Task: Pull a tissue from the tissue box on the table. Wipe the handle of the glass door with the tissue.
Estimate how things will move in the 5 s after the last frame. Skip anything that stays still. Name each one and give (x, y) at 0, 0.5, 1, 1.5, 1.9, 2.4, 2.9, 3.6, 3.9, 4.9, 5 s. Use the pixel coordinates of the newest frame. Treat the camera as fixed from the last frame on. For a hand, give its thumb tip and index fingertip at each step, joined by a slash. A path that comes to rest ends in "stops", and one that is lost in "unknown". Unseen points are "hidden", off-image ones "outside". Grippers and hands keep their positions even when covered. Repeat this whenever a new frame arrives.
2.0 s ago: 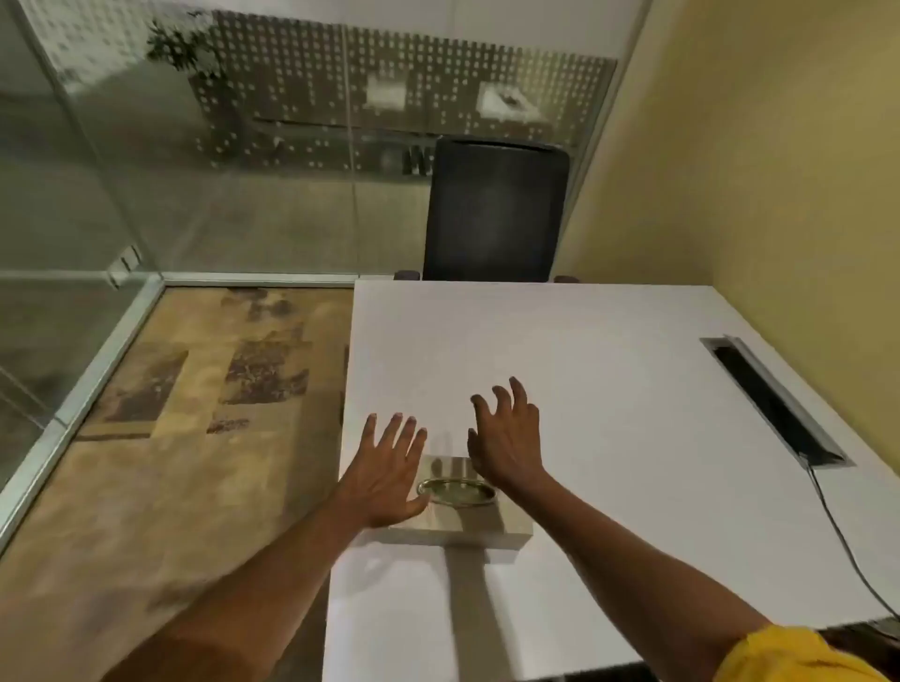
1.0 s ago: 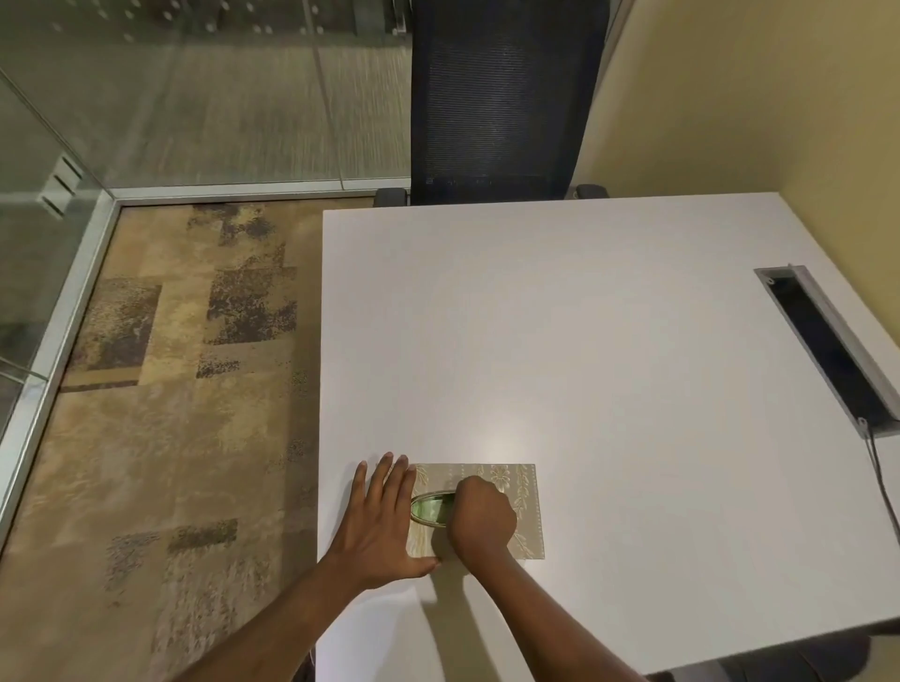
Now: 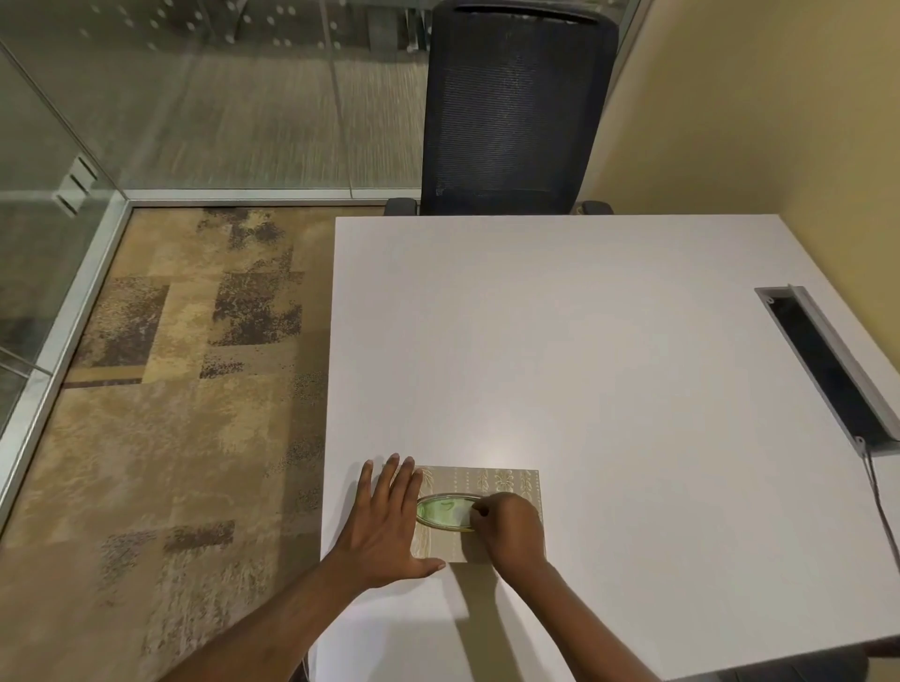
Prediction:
white paper tissue: hidden hidden (470, 499) (309, 500) outside hidden hidden hidden hidden hidden hidden
left hand: (442, 565)/(407, 487) (445, 561)/(407, 489) (445, 508)/(425, 456) (299, 516)/(301, 496) outside unknown
right hand: (481, 518)/(490, 533) (483, 508)/(477, 507) (484, 467)/(481, 479) (326, 470)/(309, 490) outside unknown

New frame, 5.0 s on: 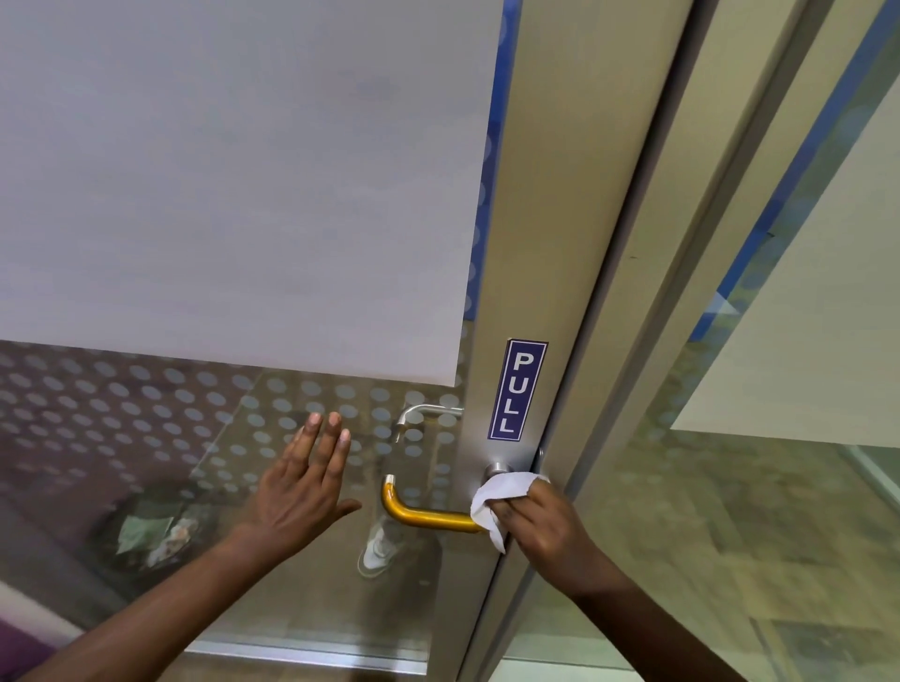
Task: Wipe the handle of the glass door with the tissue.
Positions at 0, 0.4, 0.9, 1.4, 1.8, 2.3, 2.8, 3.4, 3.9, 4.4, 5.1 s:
white paper tissue: (498, 499) (497, 504) (465, 508) (450, 507) (416, 498) (400, 490) (315, 605) (366, 580) (400, 574) (371, 477) (399, 572)
left hand: (363, 488)/(339, 419) (363, 480)/(341, 418) (359, 482)/(344, 418) (358, 480)/(345, 419) (354, 482)/(348, 424) (317, 509)/(315, 422) (268, 487)/(308, 412) (281, 493)/(313, 423) (334, 489)/(331, 419) (350, 490)/(341, 416) (349, 482)/(339, 422)
right hand: (488, 503)/(485, 499) (470, 520)/(466, 505) (437, 550)/(458, 505) (426, 517)/(430, 497) (398, 487)/(406, 487) (358, 516)/(363, 500) (338, 577)/(313, 569) (370, 597)/(355, 587) (400, 570)/(383, 575) (383, 489)/(376, 463) (415, 572)/(394, 568)

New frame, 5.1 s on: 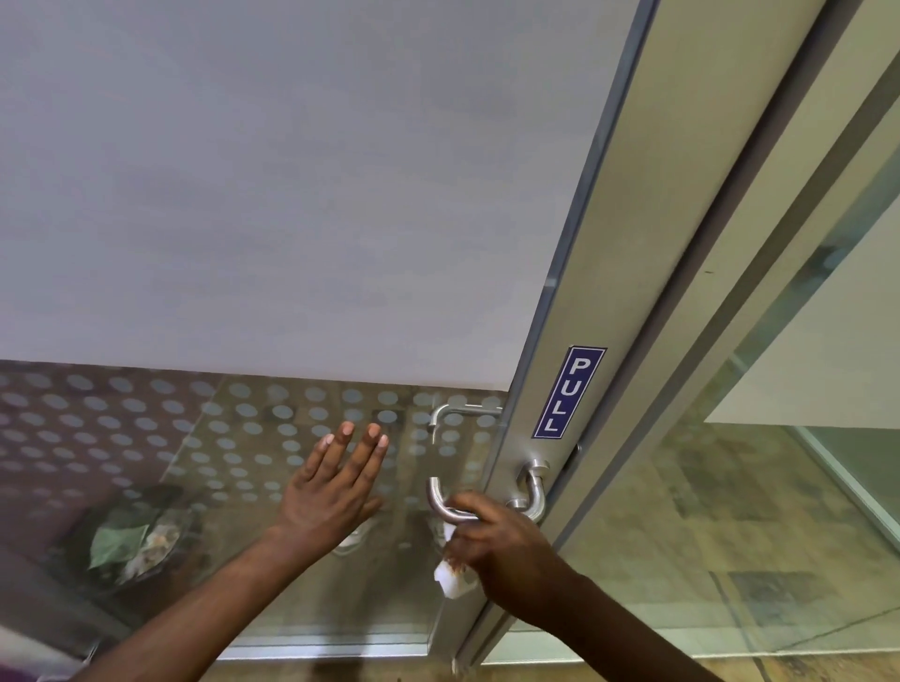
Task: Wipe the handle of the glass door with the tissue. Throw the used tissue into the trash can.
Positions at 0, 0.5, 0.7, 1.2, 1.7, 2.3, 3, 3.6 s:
white paper tissue: (454, 572) (563, 500) (546, 482) (543, 498) (450, 520) (358, 523) outside outside
left hand: (384, 485)/(379, 428) (391, 483)/(380, 427) (390, 482)/(377, 428) (389, 481)/(373, 426) (391, 484)/(377, 428) (317, 512)/(307, 445) outside outside
right hand: (468, 570)/(449, 569) (562, 497)/(561, 479) (554, 488)/(550, 464) (531, 525)/(527, 507) (438, 549)/(442, 508) (365, 562)/(346, 519) outside outside

